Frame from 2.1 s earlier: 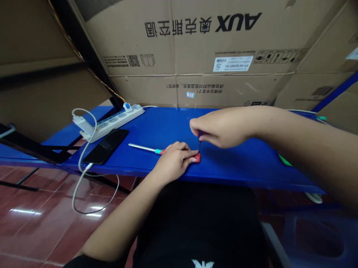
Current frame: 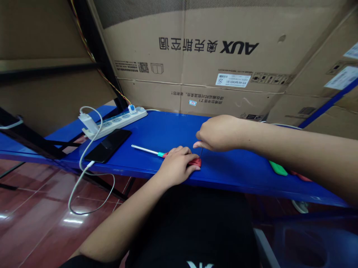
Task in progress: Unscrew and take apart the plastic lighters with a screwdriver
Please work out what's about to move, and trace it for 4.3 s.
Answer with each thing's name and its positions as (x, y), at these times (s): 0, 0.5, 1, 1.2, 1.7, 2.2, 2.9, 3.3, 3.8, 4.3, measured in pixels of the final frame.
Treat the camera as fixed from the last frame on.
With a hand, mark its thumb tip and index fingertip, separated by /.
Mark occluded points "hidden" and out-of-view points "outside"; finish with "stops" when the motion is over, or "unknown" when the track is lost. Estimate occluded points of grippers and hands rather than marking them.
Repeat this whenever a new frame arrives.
purple-handled screwdriver: (201, 150) (201, 151) (200, 152) (202, 148) (200, 153) (201, 149) (214, 142) (215, 145) stops
red utility lighter: (182, 159) (182, 159) (183, 159) (183, 160) (182, 159) (183, 159) (178, 158) (187, 154) (202, 147) (202, 148)
left hand: (200, 168)/(199, 160) (199, 168)/(198, 160) (199, 167)/(198, 159) (199, 168)/(198, 159) (199, 168)/(198, 159) (199, 168)/(198, 159) (170, 161)/(172, 145) (186, 152)/(191, 147) (209, 146)/(201, 162) (208, 146)/(202, 163)
right hand: (197, 146)/(205, 141) (199, 148)/(207, 144) (199, 149)/(207, 145) (206, 151)/(200, 148) (199, 150)/(208, 146) (205, 152)/(204, 152) (215, 144)/(216, 143) (195, 167)/(187, 152) (203, 159)/(199, 151) (204, 156)/(199, 149)

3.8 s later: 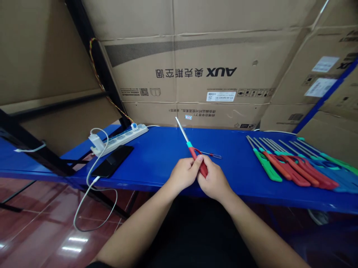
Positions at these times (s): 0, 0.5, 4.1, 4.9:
red utility lighter: (196, 158) (196, 159) (278, 116) (278, 116)
red utility lighter: (292, 173) (292, 173) (292, 173) (276, 164)
orange utility lighter: (304, 173) (304, 173) (304, 173) (284, 162)
left hand: (202, 157)/(196, 172) (200, 157)/(198, 172) (219, 156)/(215, 147) (213, 160)/(208, 150)
right hand: (197, 169)/(194, 161) (198, 166)/(194, 159) (309, 155)/(321, 161) (273, 161)/(280, 154)

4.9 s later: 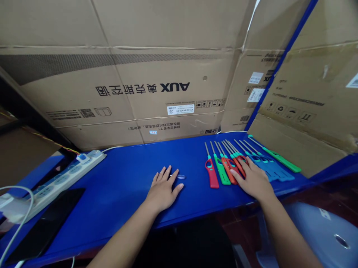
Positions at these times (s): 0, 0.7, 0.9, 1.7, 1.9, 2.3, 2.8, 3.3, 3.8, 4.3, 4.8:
purple-handled screwdriver: (180, 176) (180, 176) (180, 176) (180, 176) (180, 176) (180, 176) (180, 176) (180, 176) (180, 176) (180, 176) (166, 181)
red utility lighter: (211, 172) (211, 172) (202, 173) (196, 174) (179, 169) (169, 167) (161, 161) (161, 160) (156, 164) (159, 161) (169, 158)
green utility lighter: (221, 170) (221, 170) (221, 170) (202, 168) (193, 166) (178, 167) (170, 165) (172, 159) (168, 168) (168, 166) (174, 156)
orange utility lighter: (228, 169) (228, 169) (228, 169) (206, 173) (198, 171) (182, 170) (174, 172) (175, 174) stops
red utility lighter: (235, 170) (228, 175) (223, 175) (211, 177) (203, 175) (188, 177) (182, 178) stops
orange utility lighter: (241, 167) (232, 169) (229, 169) (216, 170) (210, 172) (194, 174) (187, 176) stops
left hand: (182, 184)/(177, 170) (194, 182)/(192, 172) (206, 172)/(198, 168) (205, 167)/(199, 162) (182, 160)/(184, 155) (175, 162)/(175, 156) (173, 165)/(171, 159) (173, 161)/(171, 154) (162, 162)/(161, 163) (164, 160)/(165, 161) (180, 166)/(175, 157)
right hand: (232, 169)/(237, 159) (228, 165)/(230, 159) (224, 167)/(226, 159) (215, 169)/(217, 159) (208, 171)/(211, 160) (192, 175)/(198, 159) (186, 169)/(190, 157) (191, 165)/(194, 158) (172, 161)/(170, 160) (172, 159)/(169, 158) (187, 162)/(184, 152)

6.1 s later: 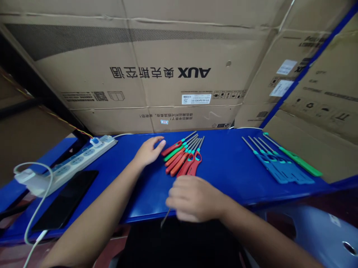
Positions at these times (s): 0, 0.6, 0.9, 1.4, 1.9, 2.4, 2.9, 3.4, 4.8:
purple-handled screwdriver: (167, 215) (240, 167) (240, 167) (242, 170) (215, 133) (199, 154) (200, 156) (197, 151) (206, 138)
red utility lighter: (173, 147) (170, 147) (172, 145) (188, 140) (183, 137) stops
green utility lighter: (175, 153) (169, 154) (165, 153) (190, 146) (180, 142) stops
orange utility lighter: (176, 157) (176, 157) (173, 156) (178, 152) (184, 148) (180, 149) (180, 149) (181, 149) (180, 146)
red utility lighter: (177, 162) hidden hidden hidden (183, 154) (176, 155) (181, 154) (181, 154) (179, 158)
orange utility lighter: (183, 167) hidden hidden hidden (183, 159) (179, 159) (181, 161) stops
red utility lighter: (191, 168) (184, 168) (178, 168) (182, 162) (183, 163) (182, 162) (182, 162) (182, 162) (193, 166)
red utility lighter: (196, 163) (195, 162) (190, 166) (192, 169) (192, 169) (192, 169) (192, 169) (192, 169) (202, 174)
left hand: (163, 140)/(164, 139) (203, 172)/(192, 148) (195, 173)/(191, 151) (189, 143)/(191, 140) (180, 169)/(182, 152) (168, 163)/(165, 159) (170, 166)/(172, 159) (170, 157)/(174, 154) (202, 187)/(201, 161)
right hand: (167, 211)/(165, 208) (239, 169)/(238, 163) (238, 170)/(239, 165) (241, 173)/(242, 173) (209, 133)/(212, 136) (194, 157)/(193, 157) (192, 160)/(190, 160) (192, 152)/(188, 151) (199, 139)/(199, 137)

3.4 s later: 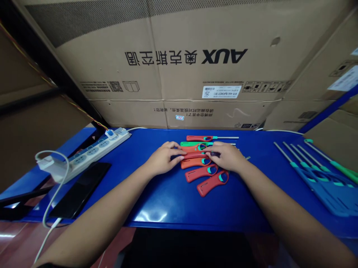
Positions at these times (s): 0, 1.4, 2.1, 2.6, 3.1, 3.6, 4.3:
purple-handled screwdriver: (215, 154) (228, 141) (224, 159) (214, 172) (209, 173) (202, 176) (193, 180)
red utility lighter: (201, 172) (213, 179) (206, 171) (200, 170) (198, 170) (197, 172) (196, 176)
red utility lighter: (214, 182) (224, 189) (215, 182) (207, 182) (206, 184) (203, 186) (206, 188)
left hand: (183, 159)/(187, 155) (221, 203)/(221, 169) (197, 191)/(194, 179) (200, 195)/(196, 183) (200, 194)/(195, 185) (199, 195)/(198, 184) (199, 196)/(197, 183)
right hand: (209, 155)/(204, 153) (219, 141)/(219, 138) (214, 157)/(216, 165) (200, 175)/(209, 178) (196, 172)/(207, 179) unknown

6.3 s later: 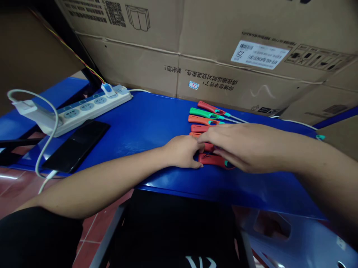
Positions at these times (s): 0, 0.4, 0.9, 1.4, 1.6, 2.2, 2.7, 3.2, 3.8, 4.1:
purple-handled screwdriver: hidden (208, 147) (208, 149) (208, 145) (211, 145) (240, 140) (245, 141) (227, 150) (219, 144) (213, 150)
red utility lighter: (208, 147) (210, 148) (208, 149) (208, 148) (213, 149) (214, 148) (216, 149) (210, 148) (206, 148) (211, 148)
right hand: (212, 152)/(205, 149) (214, 152)/(210, 147) (213, 152)/(210, 152) (215, 151)/(212, 147) (225, 151)/(210, 152) (245, 138)/(241, 139) (245, 135)/(242, 140) (223, 148)/(220, 153) (209, 144)/(220, 151) (211, 155)/(213, 150)

